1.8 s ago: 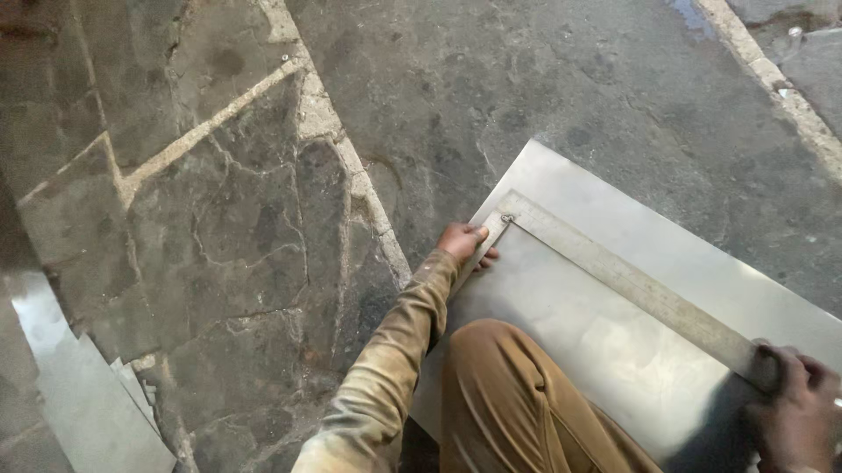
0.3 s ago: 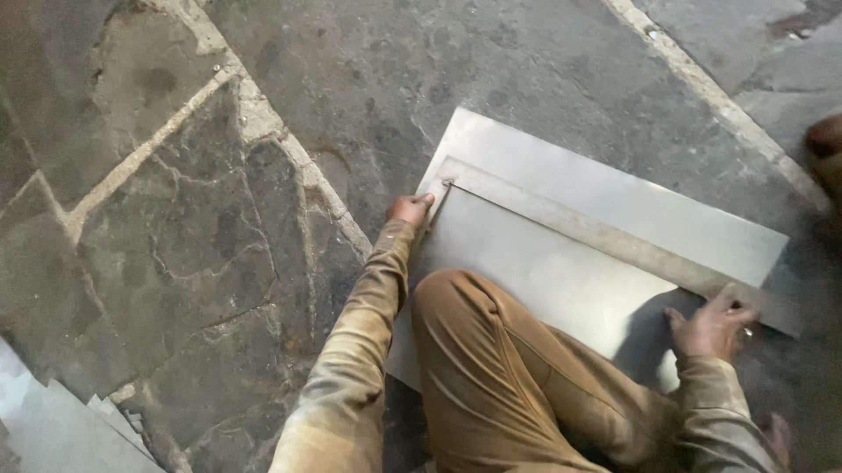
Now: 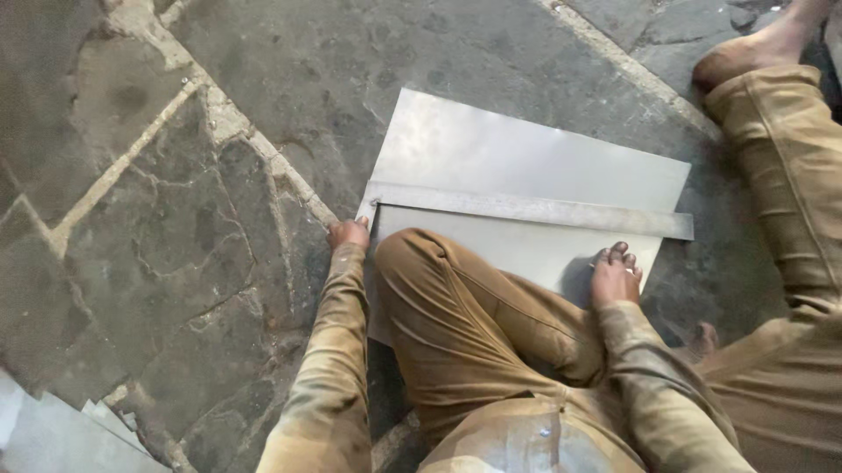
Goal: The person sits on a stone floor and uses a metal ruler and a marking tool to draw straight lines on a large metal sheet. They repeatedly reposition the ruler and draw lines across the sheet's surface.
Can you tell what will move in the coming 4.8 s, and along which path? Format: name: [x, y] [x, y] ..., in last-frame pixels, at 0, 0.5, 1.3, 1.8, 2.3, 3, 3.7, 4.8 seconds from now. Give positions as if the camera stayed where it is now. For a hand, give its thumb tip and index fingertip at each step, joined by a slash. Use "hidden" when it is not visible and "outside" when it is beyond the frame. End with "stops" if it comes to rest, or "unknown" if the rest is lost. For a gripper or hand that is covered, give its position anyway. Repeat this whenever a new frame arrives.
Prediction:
L-shaped metal ruler: [526, 209] [540, 209] [551, 175] [556, 175] [544, 170] [553, 175] [558, 170] [576, 164]
large rectangular metal sheet: [513, 250] [533, 236] [546, 234] stops
small dark marking tool: hidden hidden hidden hidden hidden [447, 150] [452, 145] [497, 145]
left hand: [368, 212]/[351, 219] [390, 239]/[383, 243] [428, 202]/[432, 210] [437, 198]/[443, 208] [428, 198]/[435, 206] [417, 200]/[424, 210] [413, 195]/[420, 205] [409, 191]/[417, 201]
right hand: [605, 259]/[608, 242] [633, 228]/[638, 227] [645, 194]/[649, 170] [657, 189]/[653, 172] [556, 170]/[545, 151] [453, 151]/[456, 145] [455, 147]/[458, 141] [501, 148]/[505, 143]

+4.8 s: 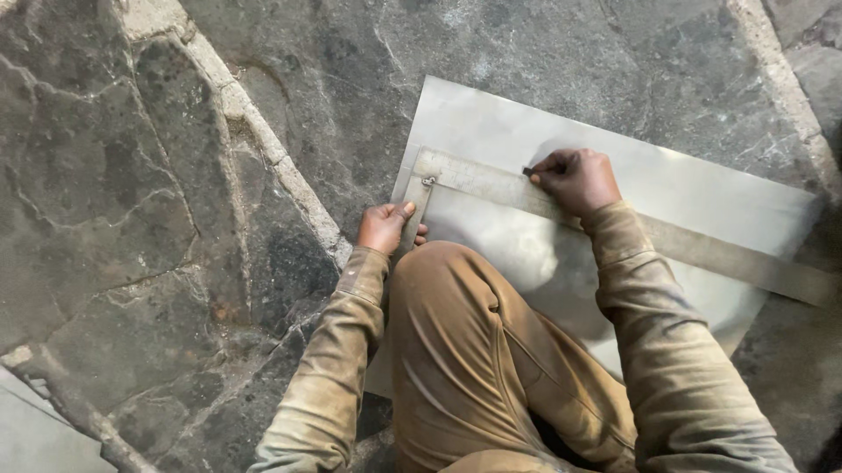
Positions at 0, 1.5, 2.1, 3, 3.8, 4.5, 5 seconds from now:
L-shaped metal ruler: [618, 221] [605, 207] [620, 217] [613, 214] [626, 215] [630, 221] [605, 188]
small dark marking tool: [529, 171] [604, 84] [660, 196] [599, 182] [622, 183] hidden hidden
left hand: [410, 204]/[416, 215] [410, 197]/[415, 208] [403, 197]/[405, 211] [402, 196]/[405, 210] [404, 197]/[407, 211] [395, 199]/[398, 212] [345, 164]/[327, 155]
right hand: [534, 177]/[538, 170] [601, 94]/[601, 99] [666, 206]/[671, 195] [609, 186]/[610, 176] [633, 188]/[632, 177] [727, 122]/[727, 131] [762, 256]/[796, 219]

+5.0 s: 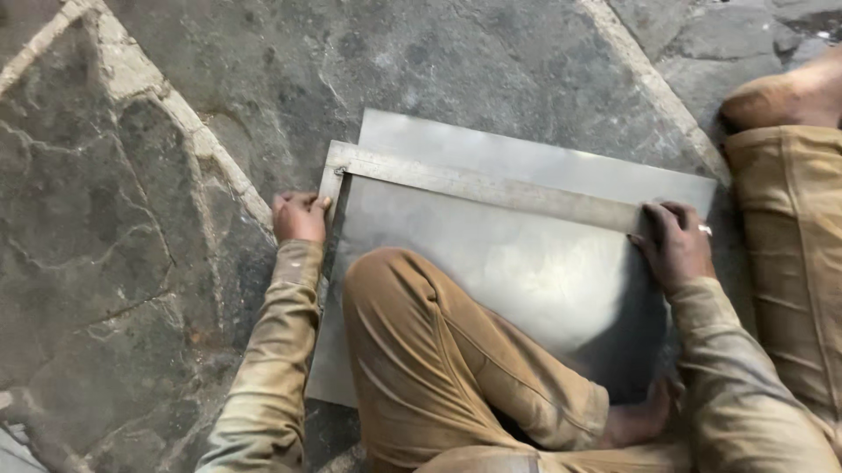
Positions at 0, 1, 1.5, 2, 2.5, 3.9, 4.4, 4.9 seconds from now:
L-shaped metal ruler: [513, 196] [515, 183] [519, 179] [529, 176] [564, 172] [538, 180] [524, 173] [547, 171]
left hand: [319, 196]/[305, 191] [371, 165]/[362, 131] [370, 163]/[361, 128] [434, 177]/[428, 148] [448, 171]/[435, 155] [390, 167]/[380, 130] [392, 163]/[385, 123] [399, 157]/[390, 120]
right hand: [637, 236]/[651, 205] [657, 226]/[661, 193] [654, 223]/[657, 191] [595, 167]/[586, 155] [398, 124]/[393, 117] [618, 214]/[624, 179] [620, 209]/[630, 185] [637, 202]/[636, 173]

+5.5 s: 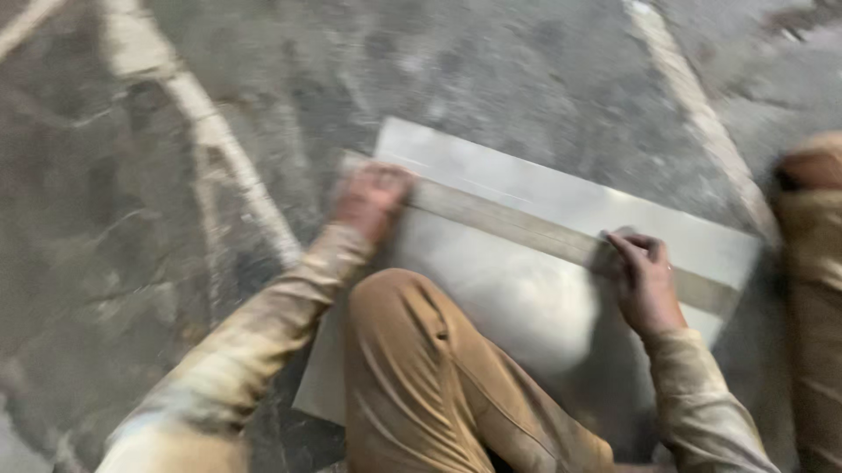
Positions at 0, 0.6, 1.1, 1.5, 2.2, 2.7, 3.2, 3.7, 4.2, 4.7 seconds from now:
L-shaped metal ruler: [526, 230] [574, 238] [526, 227] [507, 259] [534, 146] [543, 151] [516, 253] [510, 244] stops
large rectangular metal sheet: [507, 302] [507, 302] [507, 302] [506, 294] [527, 205] [532, 193] stops
small dark marking tool: hidden [384, 155] [580, 224] hidden hidden hidden hidden hidden hidden hidden
left hand: [384, 199]/[409, 176] [433, 209]/[436, 196] [427, 210]/[431, 201] [385, 327]/[390, 269] [407, 249]/[401, 210] [330, 189]/[318, 165] [326, 308]/[298, 266] [349, 208]/[350, 172] stops
right hand: [620, 262]/[606, 234] [398, 158]/[386, 151] [609, 231]/[591, 228] [573, 322]/[603, 295] [587, 205]/[602, 174] [627, 192]/[681, 142] [620, 297]/[633, 264] [577, 285]/[587, 252] [574, 283]/[584, 259] [578, 282]/[589, 261]

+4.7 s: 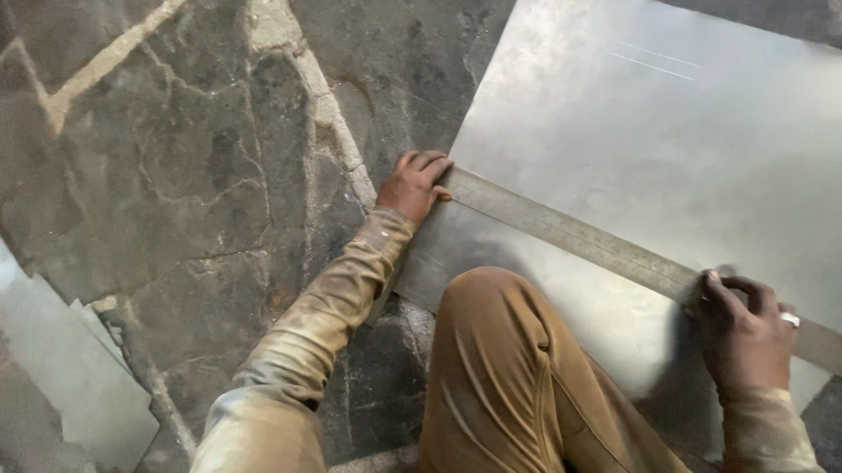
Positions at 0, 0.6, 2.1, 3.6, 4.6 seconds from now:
L-shaped metal ruler: [612, 251] [620, 257] [611, 250] [612, 264] [588, 248]
left hand: [449, 197]/[448, 159] [446, 200]/[447, 160] [462, 203]/[463, 162] [438, 199]/[440, 160] [497, 227]/[497, 198]
right hand: [691, 307]/[709, 285] [695, 314]/[716, 277] [700, 274]/[703, 244] [668, 316]/[699, 276] [599, 222]/[582, 201]

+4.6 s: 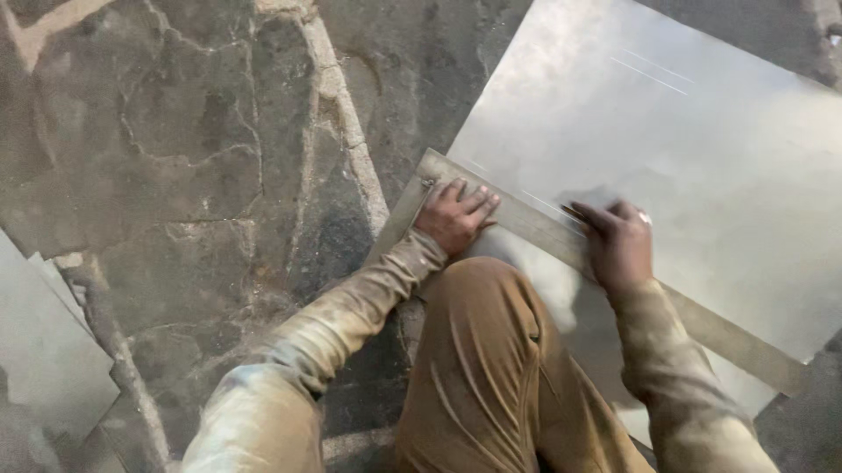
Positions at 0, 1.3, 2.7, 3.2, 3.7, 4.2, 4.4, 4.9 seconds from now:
L-shaped metal ruler: [579, 251] [655, 178] [594, 255] [596, 259] [584, 254] [590, 256] [592, 258] [597, 261]
large rectangular metal sheet: [625, 177] [713, 130] [651, 138] stops
small dark marking tool: [570, 210] [718, 224] hidden hidden hidden hidden hidden hidden
left hand: [495, 224]/[497, 196] [483, 197]/[488, 171] [434, 200]/[438, 165] [433, 199]/[437, 162] [432, 199]/[436, 160] [431, 192]/[435, 156] [431, 198]/[431, 160] [430, 203]/[433, 164]
right hand: [591, 228]/[577, 207] [728, 231]/[729, 220] [671, 325]/[699, 288] [679, 323]/[698, 292] [678, 318]/[694, 298] [679, 314]/[687, 290] [688, 325]/[693, 290] [693, 315]/[695, 277]

